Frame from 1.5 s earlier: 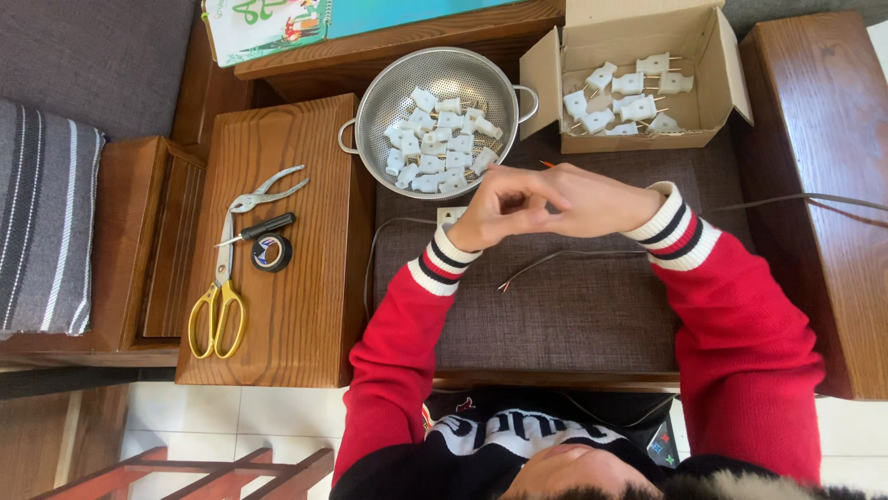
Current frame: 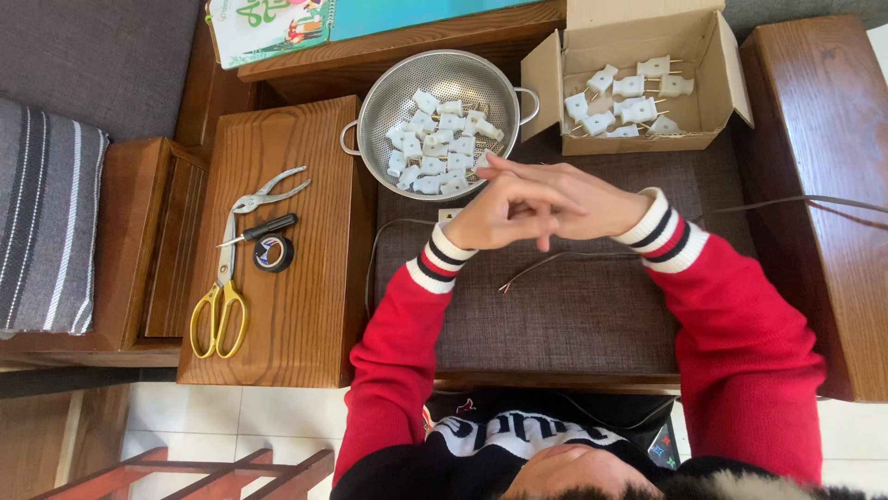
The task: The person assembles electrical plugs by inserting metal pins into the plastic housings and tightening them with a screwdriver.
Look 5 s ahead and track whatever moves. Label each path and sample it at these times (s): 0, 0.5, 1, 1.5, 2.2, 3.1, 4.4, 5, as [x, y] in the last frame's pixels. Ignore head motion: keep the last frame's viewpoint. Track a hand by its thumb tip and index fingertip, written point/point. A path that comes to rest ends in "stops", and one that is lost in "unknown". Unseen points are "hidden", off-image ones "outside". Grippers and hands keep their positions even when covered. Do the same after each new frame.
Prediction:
left hand: [558, 233]/[583, 212] [541, 191]/[562, 176] [459, 153]/[487, 162] [481, 159]/[495, 177] [478, 172]/[494, 184] [488, 137]/[521, 147] [488, 180]/[504, 191] [485, 150]/[508, 162]
right hand: [512, 222]/[482, 153] [515, 203]/[496, 164] [601, 130]/[563, 103] [614, 132]/[596, 100] [620, 122]/[609, 130] [610, 122]/[598, 165] [588, 116]/[585, 83] [565, 141]/[536, 133]

